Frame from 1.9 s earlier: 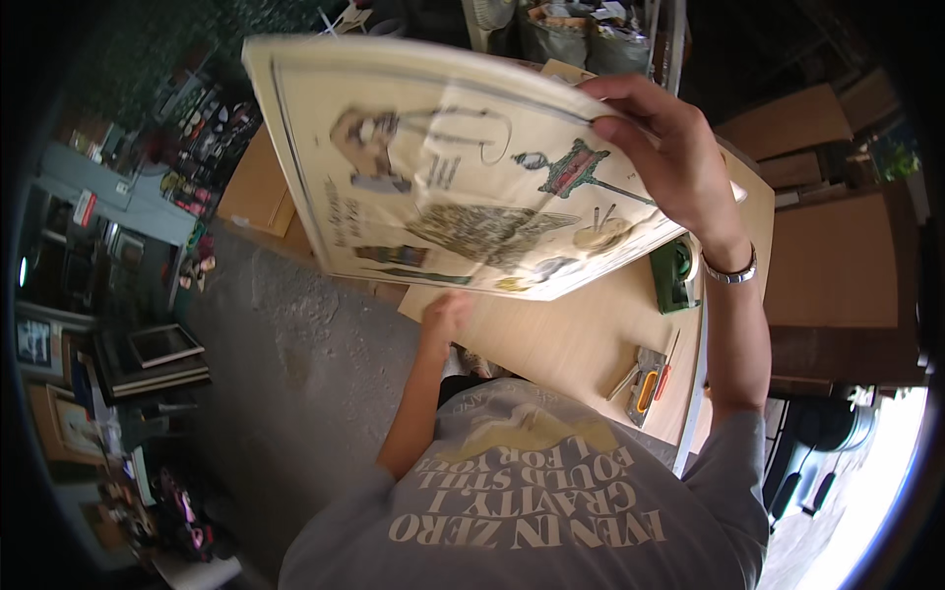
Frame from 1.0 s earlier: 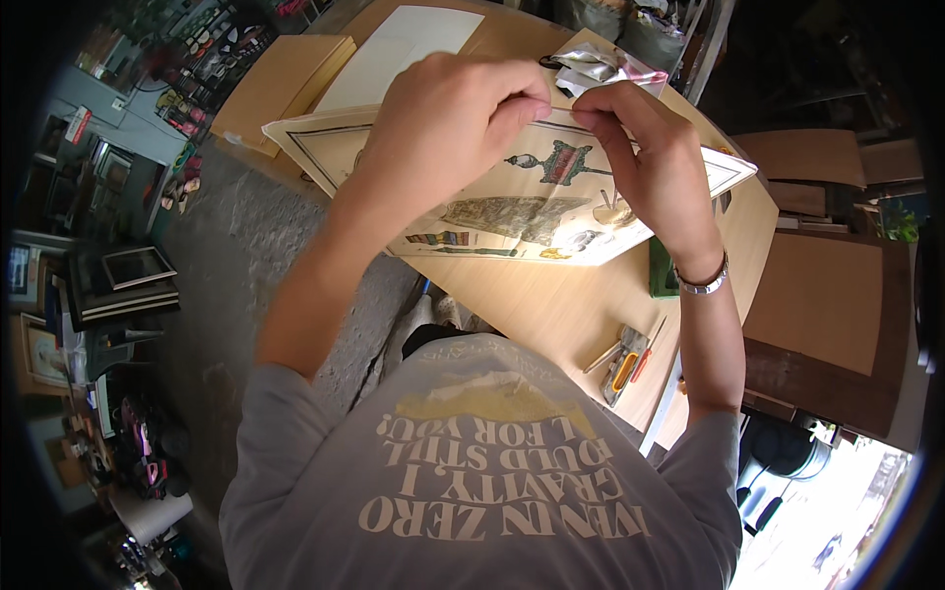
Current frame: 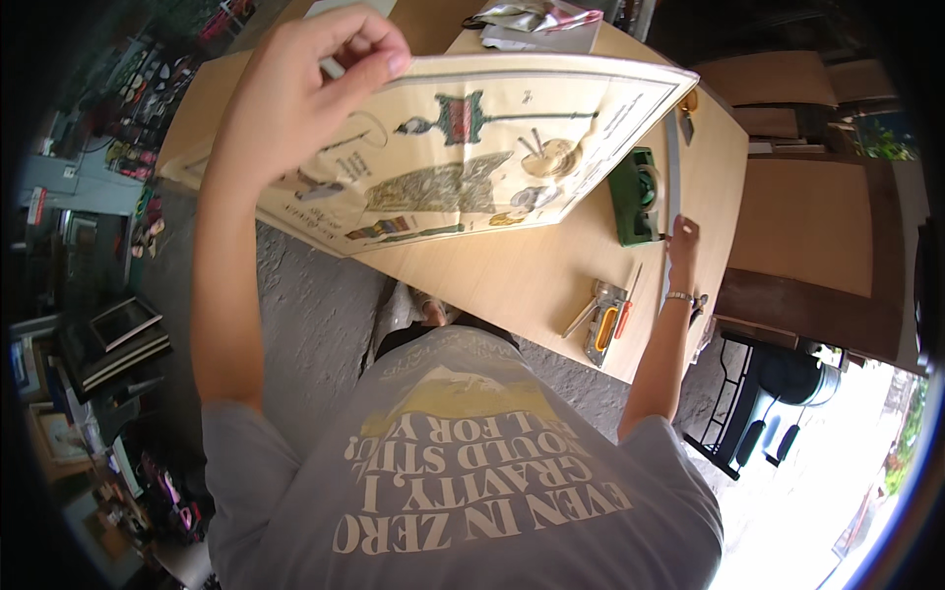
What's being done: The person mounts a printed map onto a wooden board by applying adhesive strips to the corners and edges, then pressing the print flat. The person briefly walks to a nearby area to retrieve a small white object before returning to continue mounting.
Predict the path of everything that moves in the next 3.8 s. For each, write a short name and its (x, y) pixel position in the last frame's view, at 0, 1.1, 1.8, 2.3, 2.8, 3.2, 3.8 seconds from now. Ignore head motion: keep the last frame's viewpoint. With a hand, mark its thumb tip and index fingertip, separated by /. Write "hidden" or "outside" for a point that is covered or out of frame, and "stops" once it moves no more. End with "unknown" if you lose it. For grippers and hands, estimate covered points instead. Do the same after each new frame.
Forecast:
illustrated map print on board: (443, 177) (430, 163) (400, 184) (393, 191) (388, 193) (385, 194) (393, 191)
left hand: (394, 61)/(390, 63) (398, 9)/(390, 10) (397, 58)/(395, 33) (388, 45)/(386, 31) (385, 47)/(378, 33) (386, 49)/(381, 33) (397, 50)/(389, 36)
right hand: (678, 211)/(676, 220) (677, 263)/(681, 258) (474, 41)/(471, 29) (441, 39)/(438, 21) (421, 39)/(427, 22) (420, 39)/(426, 24) (427, 37)/(421, 14)

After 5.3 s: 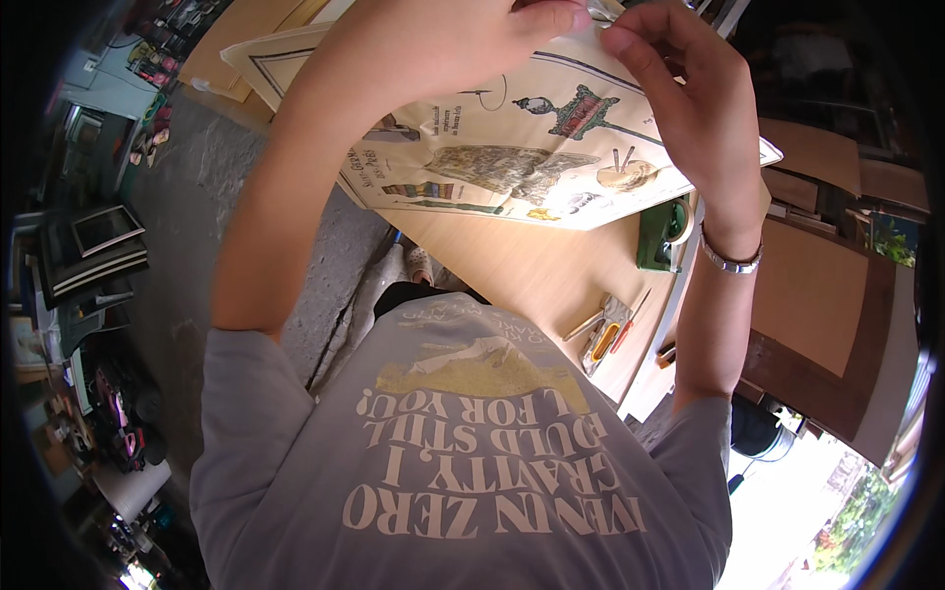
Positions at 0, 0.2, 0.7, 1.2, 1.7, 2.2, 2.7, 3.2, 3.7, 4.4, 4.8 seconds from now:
illustrated map print on board: (509, 165) (513, 164) (512, 165) (513, 166) (512, 162) (514, 161) (513, 158) (512, 153) (510, 148) (504, 103) (517, 87)
left hand: (587, 22)/(563, 9) (583, 18)/(555, 10) (578, 29)/(548, 20) (579, 32)/(544, 30) (559, 32)/(533, 29) (565, 30)/(518, 34) (568, 61)/(544, 40) (565, 56)/(565, 38) (556, 65)/(549, 36) outside outside
right hand: (612, 38)/(627, 40) (618, 37)/(629, 44) (610, 37)/(624, 54) (605, 37)/(619, 59) (612, 38)/(618, 30) (605, 51)/(613, 48) (601, 52)/(607, 49) (608, 62)/(601, 43) (598, 63)/(594, 47) (605, 242)/(594, 240) (572, 218)/(581, 197)

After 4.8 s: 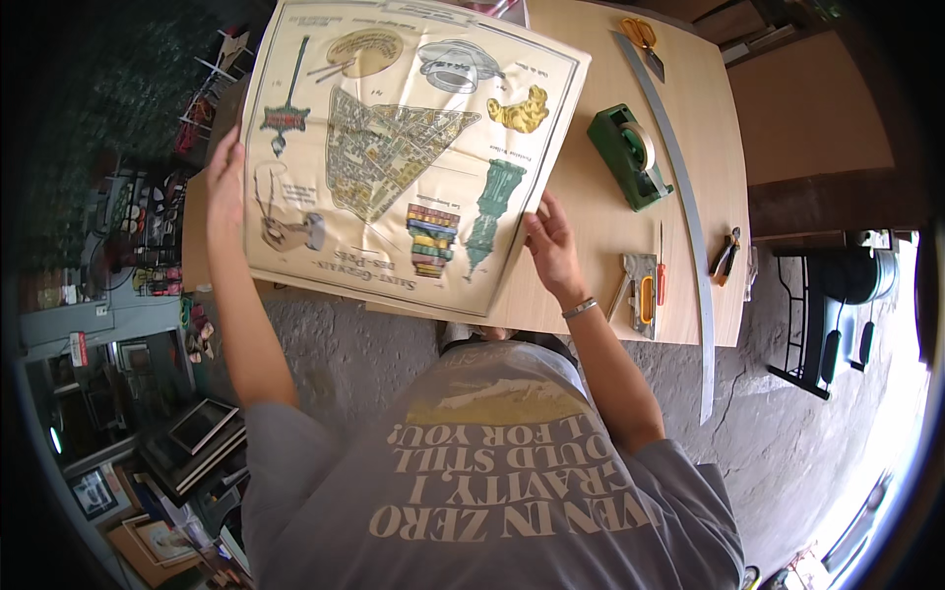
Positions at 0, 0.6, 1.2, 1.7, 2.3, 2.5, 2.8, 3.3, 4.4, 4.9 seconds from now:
illustrated map print on board: (402, 152) (435, 217) (435, 228) (435, 228) (455, 233) (448, 228) (441, 191) (434, 220) (361, 238) (365, 237)
left hand: (237, 144)/(246, 132) (319, 256)/(345, 249) (339, 302)/(344, 301) (343, 275)/(348, 274) (356, 240)/(362, 245) (348, 238)/(356, 247) (308, 224)/(312, 222) (280, 257)/(267, 258) (349, 197)/(339, 186) (343, 191)/(336, 179)
right hand: (530, 215)/(529, 190) (572, 215)/(560, 209) (576, 384)/(434, 255) (498, 273)/(456, 230) (584, 230)/(589, 239) (584, 229)/(583, 244) (607, 200)/(599, 196) (601, 205)/(602, 185) (401, 187)/(388, 175) (391, 174)/(400, 163)

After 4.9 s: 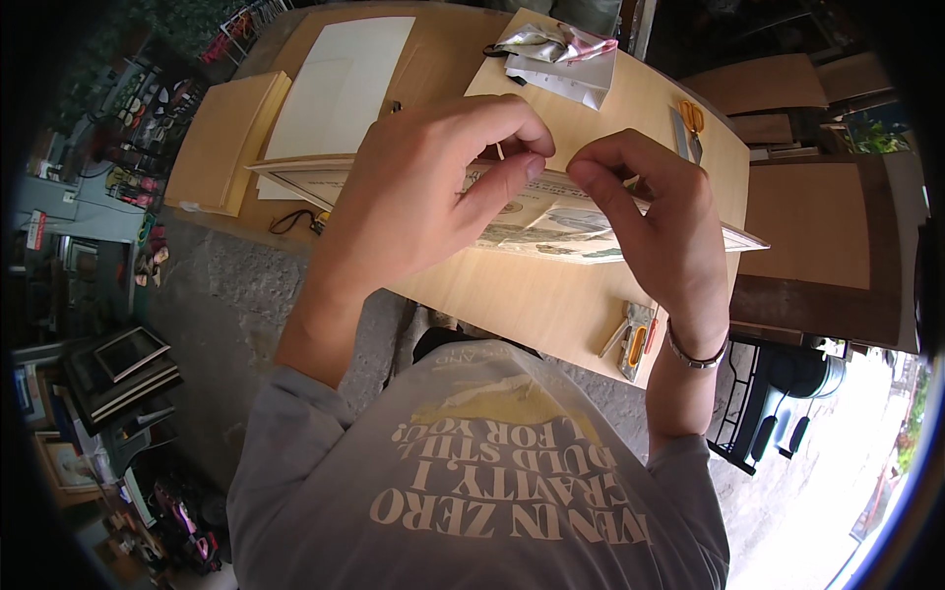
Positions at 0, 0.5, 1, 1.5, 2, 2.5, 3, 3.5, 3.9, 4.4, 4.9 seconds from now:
illustrated map print on board: (524, 215) (517, 222) (517, 160) (573, 135) (506, 216) (491, 238) stops
left hand: (536, 163)/(533, 149) (545, 147)/(543, 128) (501, 202)/(490, 183) (433, 129)/(431, 130) (529, 96)/(529, 84) (503, 168)/(502, 152) (457, 356)/(458, 355) (473, 351)/(477, 346) (472, 352)/(476, 344) (432, 352)/(433, 350) (393, 419)/(394, 418)
right hand: (582, 171)/(584, 165) (586, 171)/(587, 156) (630, 84)/(626, 86) (766, 165)/(757, 156) (492, 338)/(496, 323) (484, 360)/(476, 364) (491, 353)/(484, 352) (490, 349)/(483, 352) (489, 350)/(483, 353) (499, 377)/(503, 375) (530, 388)/(530, 384)

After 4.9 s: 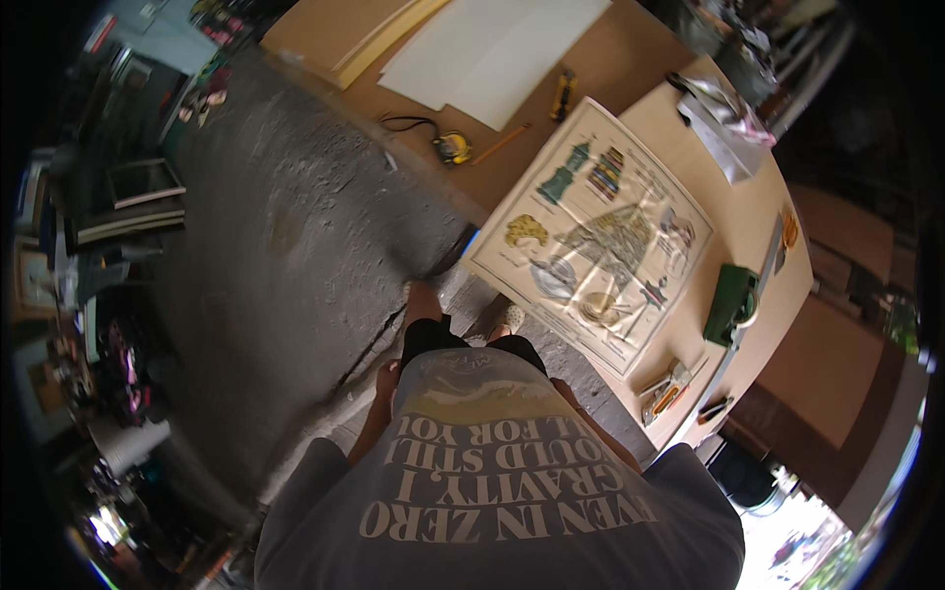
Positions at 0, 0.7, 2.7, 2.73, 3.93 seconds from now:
left hand: (402, 360)/(402, 359) (274, 339)/(282, 341) (146, 158)/(147, 158) (146, 157)/(147, 157) (135, 121)/(138, 119)
right hand: (543, 386)/(543, 382) (403, 258)/(410, 261) (155, 81)/(159, 81) (152, 79)/(156, 79) (132, 69)/(134, 70)

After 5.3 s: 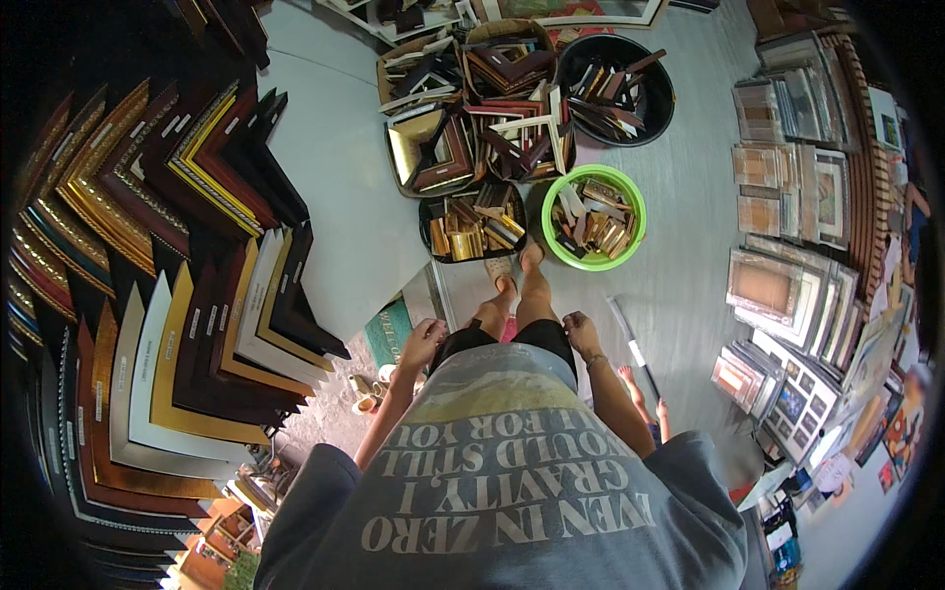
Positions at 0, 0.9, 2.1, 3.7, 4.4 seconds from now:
left hand: (441, 322)/(443, 322) (431, 355)/(437, 355) (294, 502)/(287, 501) (248, 454)/(234, 453) (253, 437)/(228, 436)
right hand: (565, 316)/(565, 320) (582, 258)/(582, 259) outside (450, 173)/(439, 167) (520, 300)/(536, 286)

